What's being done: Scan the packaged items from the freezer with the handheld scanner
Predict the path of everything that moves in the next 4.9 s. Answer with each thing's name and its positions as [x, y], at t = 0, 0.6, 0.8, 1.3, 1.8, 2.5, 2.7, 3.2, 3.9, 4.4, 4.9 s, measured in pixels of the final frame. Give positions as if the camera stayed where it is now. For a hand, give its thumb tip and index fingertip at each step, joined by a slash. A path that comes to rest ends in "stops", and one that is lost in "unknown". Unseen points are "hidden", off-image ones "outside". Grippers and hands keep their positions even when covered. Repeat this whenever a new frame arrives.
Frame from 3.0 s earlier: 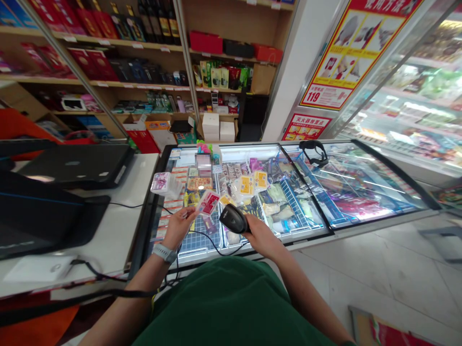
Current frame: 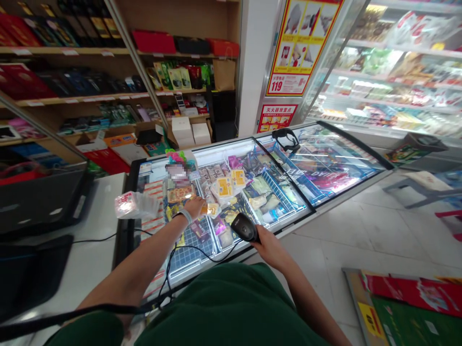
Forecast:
black handheld barcode scanner: [245, 228] [234, 226] [223, 224] [211, 225] [210, 226] [216, 229] [217, 228] [219, 229] [238, 229] [244, 230] [238, 231]
clear pack with yellow label: [199, 213] [192, 216] [183, 216] [177, 217] [181, 216] [113, 204] [119, 203] stops
clear pack with blue label: hidden [210, 209] [210, 209] [210, 209] [210, 209] [210, 209] [210, 209] [210, 209] [210, 209] [213, 210] [204, 217]
right hand: [254, 241]/[251, 235] [243, 239]/[240, 232] [234, 237]/[230, 228] [223, 239]/[218, 227] [222, 239]/[218, 228] [226, 240]/[223, 234] [227, 239]/[224, 234] [230, 241]/[227, 234] [248, 243]/[245, 235] [252, 246]/[251, 238] [248, 245]/[245, 238]

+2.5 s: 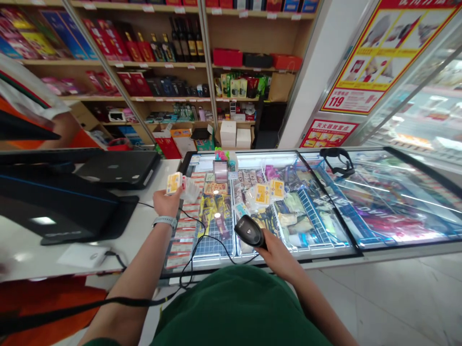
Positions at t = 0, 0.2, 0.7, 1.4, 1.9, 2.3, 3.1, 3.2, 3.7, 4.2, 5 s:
black handheld barcode scanner: [250, 232] [251, 231] [252, 233] [270, 240] [277, 244] [270, 242] [247, 228] [244, 228] [244, 229] [243, 230] [254, 236]
clear pack with blue label: [241, 210] [241, 210] [241, 210] [241, 210] [244, 213] [234, 216] [218, 206] [218, 207] [218, 209] [216, 208] [205, 200]
left hand: [182, 188]/[168, 192] [185, 188]/[170, 191] [190, 189]/[165, 181] [232, 211]/[241, 200] [242, 213]/[244, 206] [230, 219]/[228, 211] [219, 218]/[207, 207] [218, 218]/[207, 207] [219, 219]/[208, 207] [217, 219]/[206, 208] [208, 205]/[199, 203]
right hand: [258, 246]/[256, 240] [259, 246]/[257, 240] [261, 249]/[259, 241] [278, 259]/[277, 249] [282, 264]/[282, 255] [277, 261]/[276, 252] [255, 247]/[253, 235] [253, 247]/[252, 236] [253, 248]/[251, 238] [252, 248]/[250, 237] [262, 254]/[260, 246]

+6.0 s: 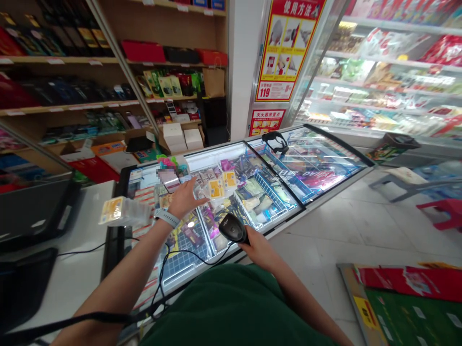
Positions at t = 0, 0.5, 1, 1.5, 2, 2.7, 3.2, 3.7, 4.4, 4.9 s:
black handheld barcode scanner: [232, 229] [238, 229] [244, 226] [232, 223] [212, 225] [213, 225] [213, 226] [220, 230] [223, 230] [237, 224]
clear pack with yellow label: [215, 188] [216, 188] [209, 189] [199, 198] [194, 208] [194, 208] [188, 209] [160, 218] stops
left hand: [208, 198]/[197, 178] [228, 195]/[205, 184] [214, 199]/[204, 192] [199, 210]/[190, 195] [193, 219]/[182, 205] [194, 220]/[184, 206] [189, 220]/[177, 208] [166, 222]/[153, 223] [166, 224]/[150, 226] [201, 206]/[198, 210]
right hand: [241, 243]/[240, 236] [246, 245]/[244, 235] [251, 241]/[250, 232] [241, 239]/[238, 228] [223, 241]/[220, 229] [222, 240]/[219, 229] [222, 241]/[218, 228] [231, 243]/[228, 236] [232, 244]/[230, 237] [244, 239]/[243, 231]

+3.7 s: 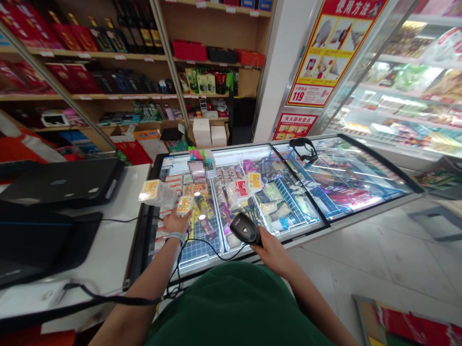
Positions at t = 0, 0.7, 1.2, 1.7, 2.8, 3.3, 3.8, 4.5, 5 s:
black handheld barcode scanner: [245, 229] [247, 230] [260, 227] [275, 228] [238, 223] [237, 223] [237, 224] [240, 224] [244, 226]
clear pack with red label: [241, 187] [241, 187] [241, 187] [241, 188] [212, 203] [212, 205] [212, 206] [188, 203] [185, 203]
left hand: [191, 210]/[180, 208] [191, 212]/[177, 211] [227, 202]/[222, 205] [245, 196]/[238, 203] [204, 211]/[202, 211] [204, 212]/[202, 212] [205, 212]/[202, 213] [183, 209]/[185, 212] [179, 206]/[177, 207]
right hand: [254, 245]/[251, 236] [255, 246]/[253, 238] [266, 244]/[266, 236] [279, 245]/[279, 237] [246, 238]/[244, 228] [246, 238]/[244, 230] [246, 239]/[244, 231] [249, 239]/[247, 230] [253, 242]/[252, 233]

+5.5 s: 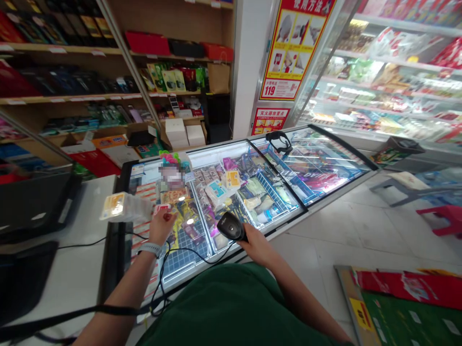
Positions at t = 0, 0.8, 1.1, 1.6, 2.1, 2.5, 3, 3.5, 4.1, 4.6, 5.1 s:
black handheld barcode scanner: [231, 227] [249, 228] [248, 227] [238, 225] [213, 225] [208, 229] [209, 229] [208, 230] [209, 230] [215, 229] [227, 227]
clear pack with blue label: [217, 189] [218, 190] [213, 191] [195, 203] [182, 212] [178, 215] [179, 215] [179, 216] [157, 218] [159, 215] [158, 211]
left hand: [176, 214]/[172, 211] [211, 189]/[221, 181] [203, 195]/[213, 185] [191, 214]/[186, 199] [184, 221]/[168, 213] [184, 224]/[166, 217] [184, 224]/[167, 217] [183, 225]/[167, 217] [165, 224]/[149, 226] [167, 220]/[147, 221] [183, 214]/[175, 203]
right hand: [240, 241]/[238, 233] [255, 244]/[254, 234] [254, 243]/[253, 233] [244, 240]/[243, 231] [223, 241]/[220, 230] [218, 243]/[217, 234] [218, 243]/[217, 235] [218, 245]/[217, 236] [220, 245]/[217, 234] [224, 244]/[222, 235] [234, 243]/[234, 234]

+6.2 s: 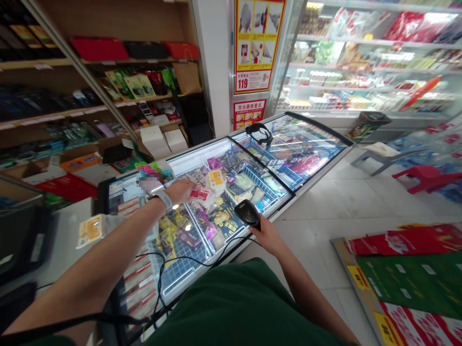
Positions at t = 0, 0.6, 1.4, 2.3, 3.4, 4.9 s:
black handheld barcode scanner: [248, 213] [218, 216] [197, 228] [211, 226] [238, 217] [200, 227]
clear pack with red label: [199, 194] [177, 209] [166, 221] hidden hidden [135, 228]
clear pack with pink label: hidden [201, 195] [201, 195] [201, 195] [201, 195] [178, 216]
left hand: [194, 199]/[197, 189] [181, 219]/[166, 211] [173, 231]/[154, 227] unknown
right hand: [251, 227]/[251, 220] [226, 230]/[224, 221] [209, 242]/[204, 231] [220, 240]/[217, 231] [243, 231]/[242, 223] [211, 241]/[208, 232]

